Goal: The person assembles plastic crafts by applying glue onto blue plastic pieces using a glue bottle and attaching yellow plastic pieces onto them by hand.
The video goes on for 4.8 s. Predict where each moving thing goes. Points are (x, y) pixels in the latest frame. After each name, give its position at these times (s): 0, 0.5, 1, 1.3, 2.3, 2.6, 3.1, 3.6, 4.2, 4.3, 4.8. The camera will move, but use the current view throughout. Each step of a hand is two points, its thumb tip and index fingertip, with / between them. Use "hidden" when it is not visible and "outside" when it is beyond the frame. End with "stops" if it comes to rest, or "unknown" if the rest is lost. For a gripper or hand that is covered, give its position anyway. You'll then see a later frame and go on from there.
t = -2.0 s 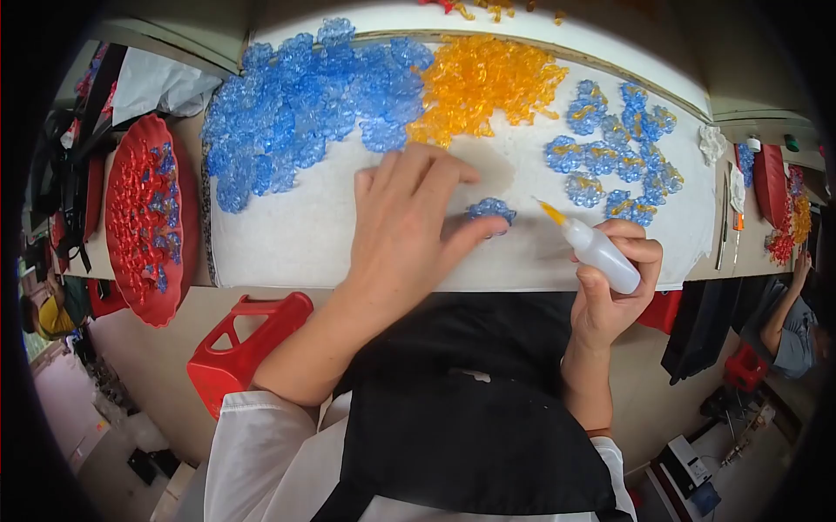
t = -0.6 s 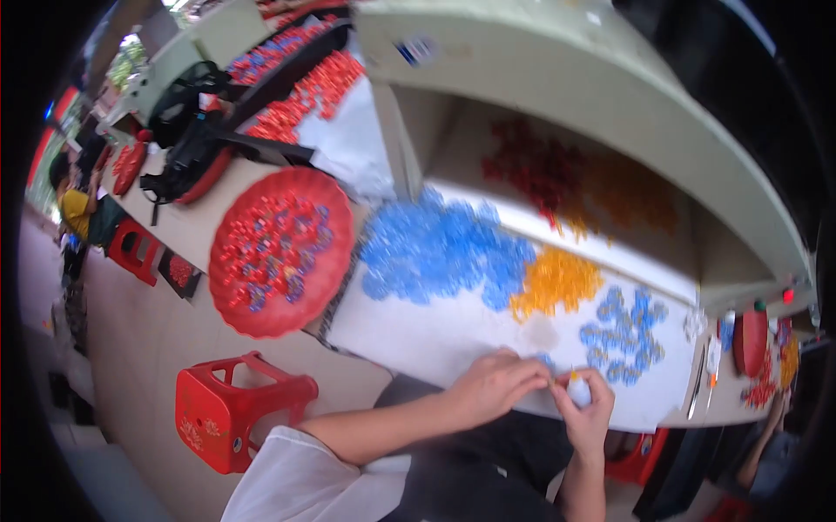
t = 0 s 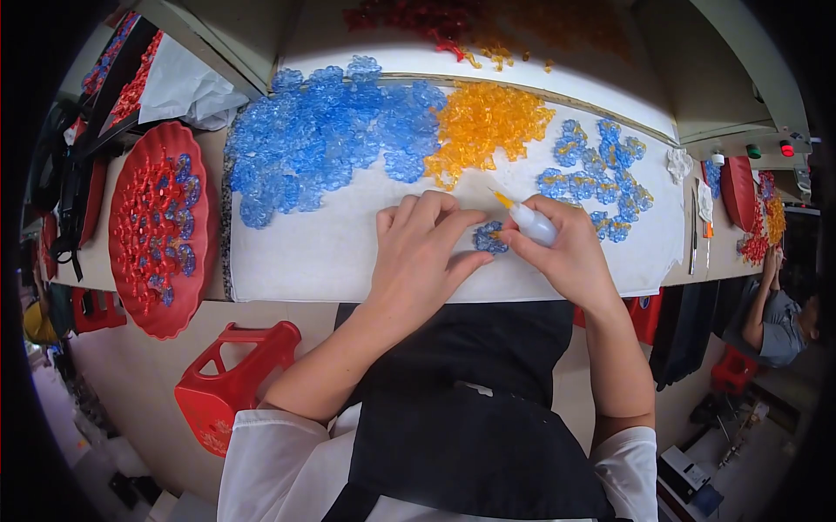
white glue bottle with yellow nozzle: (530, 222) (522, 222) (522, 214) (517, 221) (534, 216) (524, 211) (513, 214) (512, 212) (509, 218) (506, 217) (495, 210)
left hand: (479, 260)/(477, 222) (478, 260)/(478, 228) (483, 251)/(480, 220) (489, 257)/(487, 229) (503, 246)/(499, 226) (496, 245)/(491, 227) (485, 246)/(486, 227) (471, 251)/(471, 223) stops
right hand: (505, 235)/(515, 228) (500, 235)/(510, 228) (501, 226)/(514, 214) (501, 233)/(512, 219) (511, 228)/(523, 213) (503, 226)/(517, 214) (498, 228)/(506, 212) (494, 227)/(504, 212) (490, 228)/(503, 211) (490, 229)/(501, 210) (496, 225)/(498, 210)

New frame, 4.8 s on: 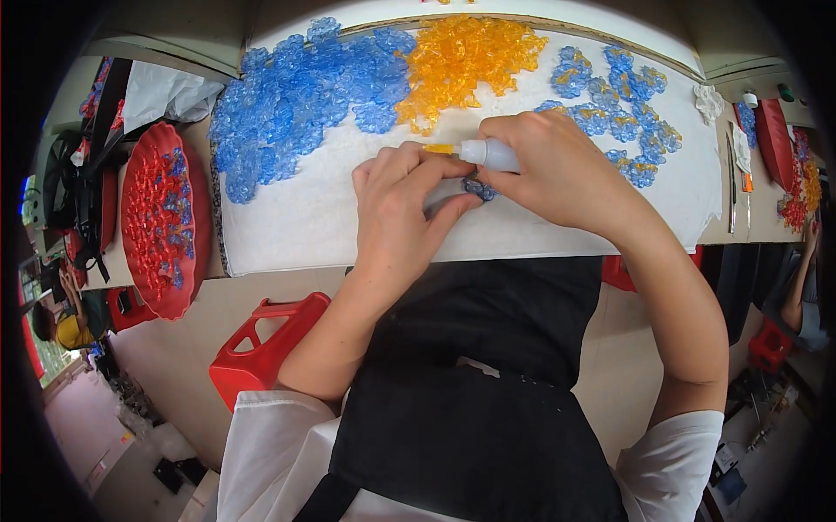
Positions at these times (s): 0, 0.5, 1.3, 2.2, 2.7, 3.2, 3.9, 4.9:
white glue bottle with yellow nozzle: (490, 154) (479, 153) (673, 233) (690, 232) (691, 227) (701, 249) (618, 206) (573, 212)
blue plastic flower piece: (478, 188) (472, 183) (545, 150) hidden hidden hidden hidden hidden
blue plastic flower piece: hidden hidden hidden hidden hidden hidden (396, 165) (501, 179)
bunch of assembled blue and yellow pieces: (617, 114) (617, 114) (617, 114) (632, 118) (646, 121) (674, 123) (658, 120) (658, 120)
left hand: (469, 202)/(460, 173) (465, 197)/(455, 170) (526, 161)/(534, 132) (600, 194)/(629, 98) (628, 192)/(664, 114) (651, 184)/(686, 128) (398, 191)/(396, 159) (494, 210)/(486, 169)
right hand: (492, 170)/(494, 154) (480, 172)/(485, 154) (639, 218)/(642, 211) (666, 208)/(674, 194) (672, 205)/(683, 190) (689, 222)/(695, 208) (606, 219)/(626, 172) (542, 228)/(581, 195)

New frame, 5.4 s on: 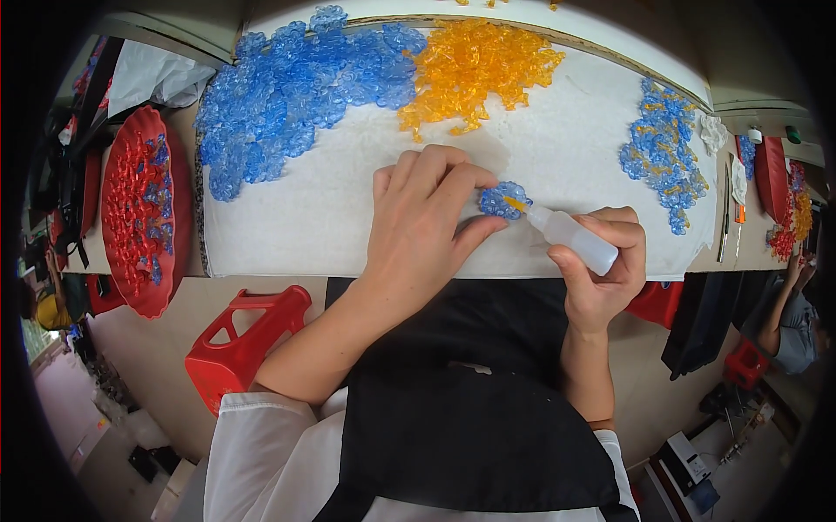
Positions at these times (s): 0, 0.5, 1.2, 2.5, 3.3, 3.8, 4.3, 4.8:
white glue bottle with yellow nozzle: (572, 239) (571, 239) (603, 223) (586, 197) (542, 182) (531, 188) (527, 188) (531, 180)
small yellow plastic piece: hidden hidden (457, 128) (527, 183) (505, 194) (504, 197) hidden hidden
right hand: (538, 249)/(584, 222) (536, 249)/(582, 225) (577, 234)/(612, 211) (527, 197)/(533, 183) (510, 193)/(523, 182) (508, 194)/(525, 180) stops

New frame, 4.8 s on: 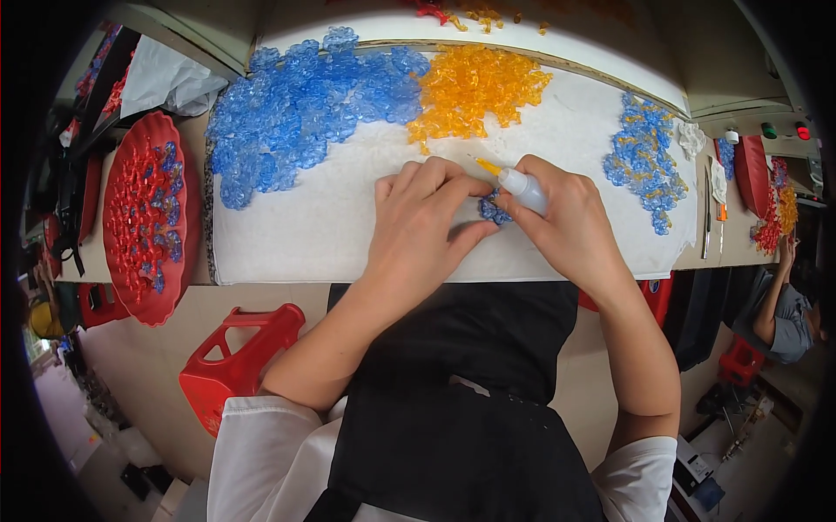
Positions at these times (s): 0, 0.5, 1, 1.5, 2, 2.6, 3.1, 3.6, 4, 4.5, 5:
white glue bottle with yellow nozzle: (522, 189) (513, 191) (628, 236) (621, 257) (619, 259) (616, 257) (609, 253) (612, 241) (605, 236) (594, 240) (587, 241)
blue plastic flower piece: (495, 207) (492, 207) (583, 143) (593, 136) stops
blue plastic flower piece: hidden hidden hidden hidden (369, 116) (501, 193) (499, 202) (515, 208) stops
left hand: (481, 225)/(477, 196) (475, 220)/(474, 194) (559, 161)/(562, 128) (335, 127)/(351, 109) (383, 121)/(374, 106) (463, 165)/(482, 139) (489, 221)/(487, 182) (491, 234)/(512, 188) (490, 230)/(493, 190) stops
right hand: (504, 198)/(516, 185) (499, 198)/(513, 184) (584, 226)/(593, 203) (586, 242)/(594, 228) (585, 245)/(592, 230) (580, 243)/(589, 227) (570, 239)/(579, 220) (594, 251)/(613, 216) (585, 251)/(605, 217) (576, 252)/(606, 227) (562, 250)/(597, 228)

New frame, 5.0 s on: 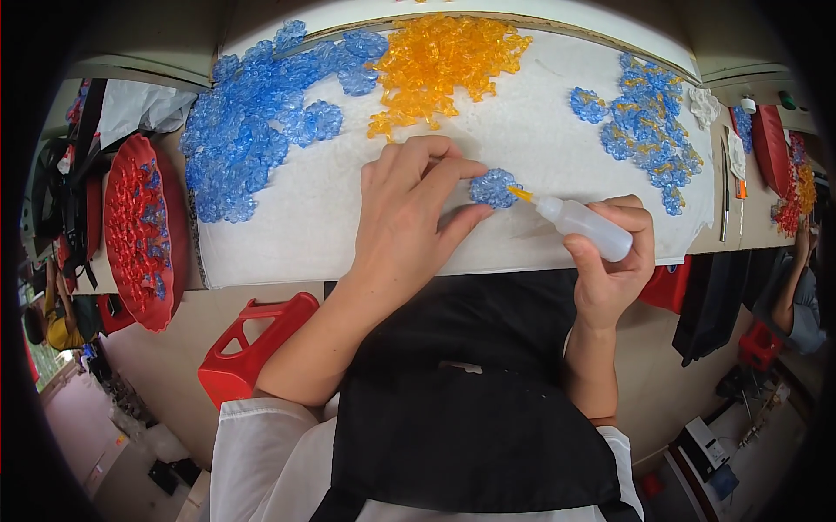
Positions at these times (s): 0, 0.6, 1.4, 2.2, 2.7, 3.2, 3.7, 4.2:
white glue bottle with yellow nozzle: (584, 227) (567, 226) (566, 223) (583, 206) (582, 224) (573, 216) (584, 215) (552, 175)
small yellow plastic piece: hidden hidden hidden (437, 165) (483, 172) (523, 201) (525, 199) (495, 182)
left hand: (476, 214)/(477, 174) (478, 214)/(476, 174) (477, 211)/(474, 172) (401, 154)/(395, 143) (471, 183)/(464, 168) (498, 203)/(497, 189) (506, 204)/(505, 182) (478, 215)/(473, 176)
right hand: (555, 238)/(596, 211) (534, 236)/(573, 210) (535, 236)/(572, 210) (546, 207)/(577, 175) (527, 212)/(537, 193) (516, 215)/(519, 191) (519, 207)/(527, 192) (509, 179)/(514, 173)

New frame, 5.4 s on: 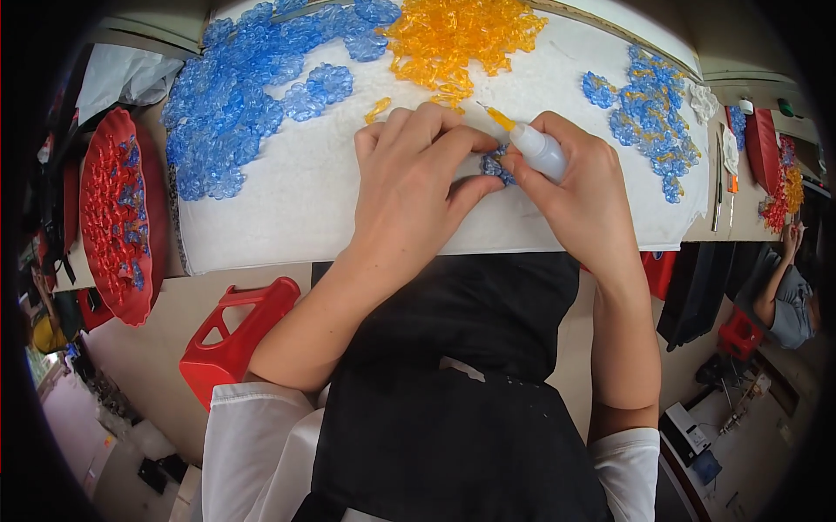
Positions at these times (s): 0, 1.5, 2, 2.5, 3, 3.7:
white glue bottle with yellow nozzle: (537, 150) (535, 147) (626, 212) (626, 211) (583, 196) (614, 205)
blue plastic flower piece: (498, 164) (498, 161) (591, 119) stops
blue plastic flower piece: (303, 100) (303, 100) (303, 100) (310, 100) (454, 159) (482, 160)
small yellow plastic piece: (500, 159) hidden (592, 118) stops
left hand: (485, 185)/(481, 152) (485, 181)/(486, 149) (459, 124)/(455, 71) (317, 120)/(309, 94) (434, 183)/(451, 165) (450, 194)/(467, 140)
right hand: (511, 164)/(523, 143) (513, 155)/(526, 132) (604, 216)/(635, 182) (605, 217)/(630, 186) (563, 203)/(578, 160) (598, 222)/(614, 169)

